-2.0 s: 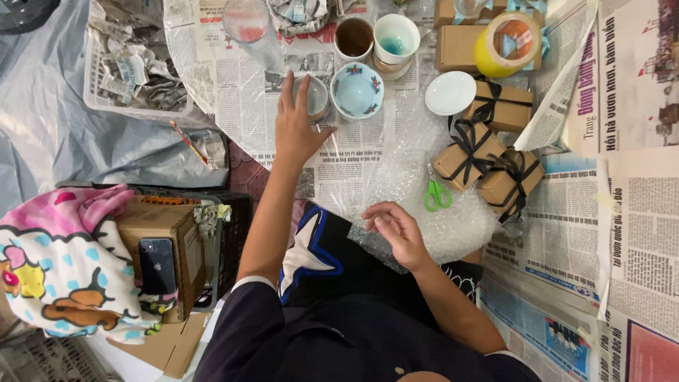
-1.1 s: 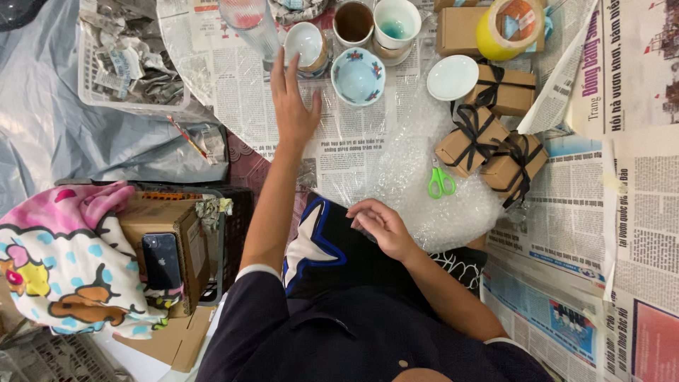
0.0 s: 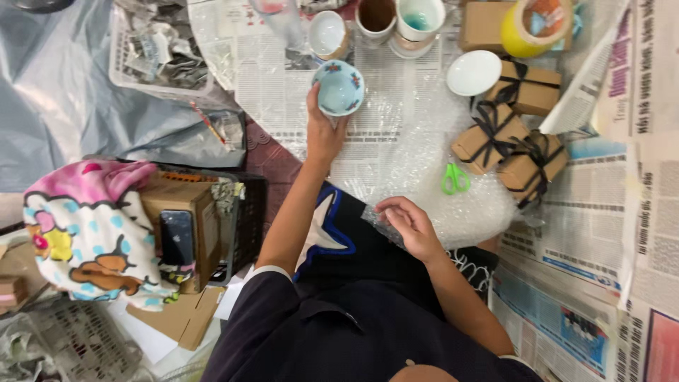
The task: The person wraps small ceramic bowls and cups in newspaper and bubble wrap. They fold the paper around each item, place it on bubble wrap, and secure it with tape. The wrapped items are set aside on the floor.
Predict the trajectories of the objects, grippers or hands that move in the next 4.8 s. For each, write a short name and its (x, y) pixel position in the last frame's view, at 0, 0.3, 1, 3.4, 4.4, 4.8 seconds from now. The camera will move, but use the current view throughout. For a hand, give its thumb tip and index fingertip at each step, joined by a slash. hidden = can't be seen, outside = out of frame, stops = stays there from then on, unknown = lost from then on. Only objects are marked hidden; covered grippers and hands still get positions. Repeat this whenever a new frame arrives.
light blue floral bowl: (338, 88) (257, 64) (249, 11) outside stops
newspaper piece with blue print: (323, 4) (323, 4) (323, 4) hidden (406, 222) (399, 220)
left hand: (347, 111)/(313, 85) (284, 87)/(234, 70) (275, 31)/(228, 12) (365, 121)/(352, 101) (384, 226)/(387, 201) (377, 204)/(385, 194)
right hand: (390, 212)/(380, 207) (368, 216)/(359, 212) (360, 218)/(353, 211) unknown

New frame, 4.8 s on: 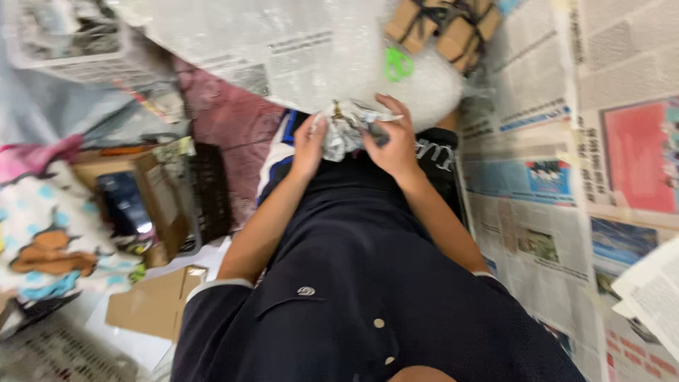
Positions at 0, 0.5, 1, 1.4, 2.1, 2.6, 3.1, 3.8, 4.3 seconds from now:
newspaper piece with blue print: (350, 127) (356, 134) (341, 123) (308, 115) (334, 137) (341, 124) (344, 129) (338, 179) (343, 177)
small white saucer: hidden hidden (390, 117) (391, 61) (324, 36) stops
left hand: (325, 118)/(332, 109) (325, 121)/(340, 125) (300, 112)/(318, 107) (280, 114)/(302, 104) (309, 115)/(320, 109) (311, 108)/(318, 102) (310, 109)/(322, 103) (321, 183)/(318, 122) (315, 147)/(318, 130)
right hand: (365, 129)/(371, 119) (385, 118)/(388, 116) (412, 107)/(408, 103) (410, 46)/(410, 39) (332, 34)/(334, 9) (310, 272)/(279, 265) (314, 322)/(291, 329) (371, 172)/(370, 116) (385, 142)/(391, 128)

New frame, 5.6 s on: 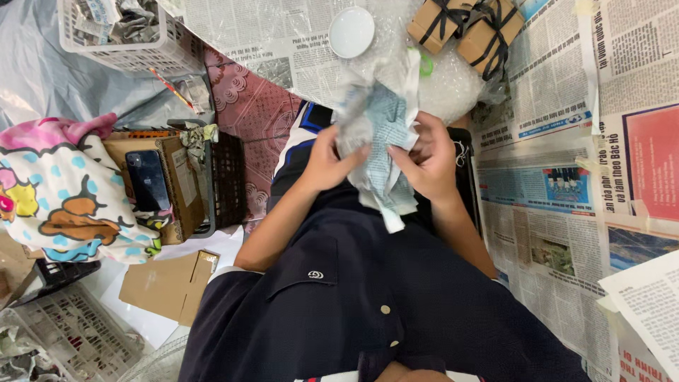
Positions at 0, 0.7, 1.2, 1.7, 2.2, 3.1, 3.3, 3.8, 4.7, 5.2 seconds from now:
newspaper piece with blue print: (380, 138) (384, 143) (390, 161) (392, 157) (365, 153) (361, 127) (364, 174) (376, 152) (358, 133) (355, 149)
left hand: (369, 151)/(368, 129) (372, 156)/(368, 131) (361, 173)/(369, 161) (367, 159)/(374, 134) (369, 164)/(351, 92) (362, 148)/(367, 119) (360, 170)/(361, 145) (340, 167)/(313, 89) (349, 143)/(342, 116) (350, 154)/(352, 135)
right hand: (392, 149)/(412, 113) (389, 149)/(413, 106) (388, 156)/(407, 122) (393, 150)/(414, 115) (384, 152)/(383, 133) (367, 158)/(372, 133) (364, 183)/(369, 130) (379, 150)/(386, 129) (373, 141)/(375, 118) (371, 151)/(374, 120)

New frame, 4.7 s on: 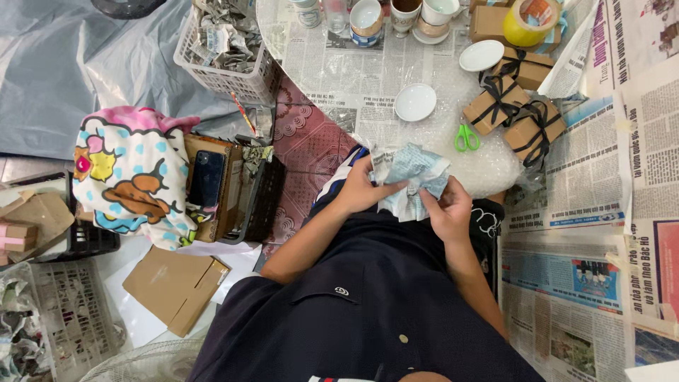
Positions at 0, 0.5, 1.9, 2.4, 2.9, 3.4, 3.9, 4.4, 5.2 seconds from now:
newspaper piece with blue print: (412, 180) (407, 192) (407, 174) (326, 73) hidden hidden hidden hidden hidden
small white saucer: (415, 102) (415, 102) (415, 102) (415, 102) (415, 102) (424, 101) (416, 105) (447, 43) outside
left hand: (403, 187)/(403, 162) (402, 196)/(409, 180) (398, 175)/(408, 155) (315, 82)/(312, 65) (251, 52)/(214, 36) (315, 79)/(300, 60) (390, 100)/(389, 80) (422, 103)/(417, 83) (411, 104)/(411, 84)
right hand: (422, 191)/(428, 172) (420, 198)/(428, 173) (425, 174)/(420, 157) (376, 122)/(383, 86) (399, 115)/(402, 92) (418, 127)/(416, 111) (425, 114)/(422, 107) (456, 52)/(457, 42) outside

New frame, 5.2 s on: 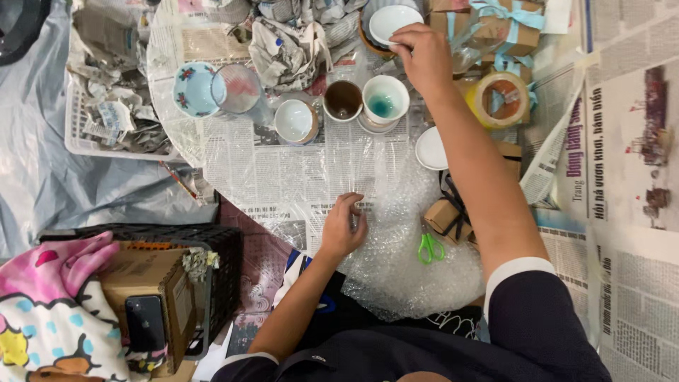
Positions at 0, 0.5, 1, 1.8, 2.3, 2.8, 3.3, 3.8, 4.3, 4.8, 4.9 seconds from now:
black and white newspaper sheet: (289, 54) (289, 54) (285, 47) (302, 26) (364, 222) (383, 297) (381, 299) (379, 299) (388, 307) (379, 300) (384, 296)
left hand: (363, 214)/(359, 196) (360, 215)/(362, 203) (364, 214)/(367, 207) (360, 213)/(363, 205) (338, 264)/(353, 235) (365, 291)/(370, 274) (365, 300)/(373, 285) (358, 291)/(368, 275) (356, 289)/(368, 283) stops
right hand: (393, 44)/(392, 38) (350, 56)/(350, 45) (319, 90)/(306, 74) (322, 33)/(324, 20) (411, 259)/(390, 255) (394, 342)/(393, 325) (374, 344)/(382, 320) (397, 340)/(400, 337) (455, 326)/(458, 319) (421, 329)/(425, 323) (430, 314)/(436, 308)

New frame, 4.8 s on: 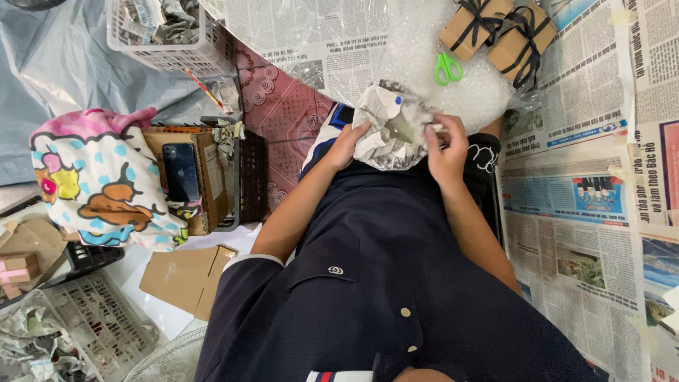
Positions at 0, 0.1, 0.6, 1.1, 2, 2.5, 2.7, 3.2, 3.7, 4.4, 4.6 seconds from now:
black and white newspaper sheet: (390, 127) (396, 127) (390, 129) (395, 131) (325, 95) (364, 115) (378, 139) (435, 129) (420, 157) (420, 139) (405, 116)
pale green spouted bowl: (399, 129) (404, 132) (407, 130) (412, 133) (382, 54) (393, 42) stops
left hand: (365, 125)/(379, 126) (364, 126)/(378, 126) (365, 127)/(375, 126) (377, 128)/(380, 129) (276, 109)/(292, 109) (316, 117)/(329, 120) (327, 117)/(345, 105) (390, 142)/(379, 91) (340, 148)/(352, 107) (371, 84)/(377, 71) (324, 70)/(322, 54)
right hand: (431, 129)/(435, 119) (441, 123)/(446, 115) (430, 127)/(427, 123) (427, 138)/(424, 142) (408, 51)/(409, 66) (432, 81)/(426, 68) (427, 112)/(428, 101) (487, 109)/(480, 92) (519, 121)/(518, 87) (497, 94)/(489, 85) (493, 93)/(481, 99)

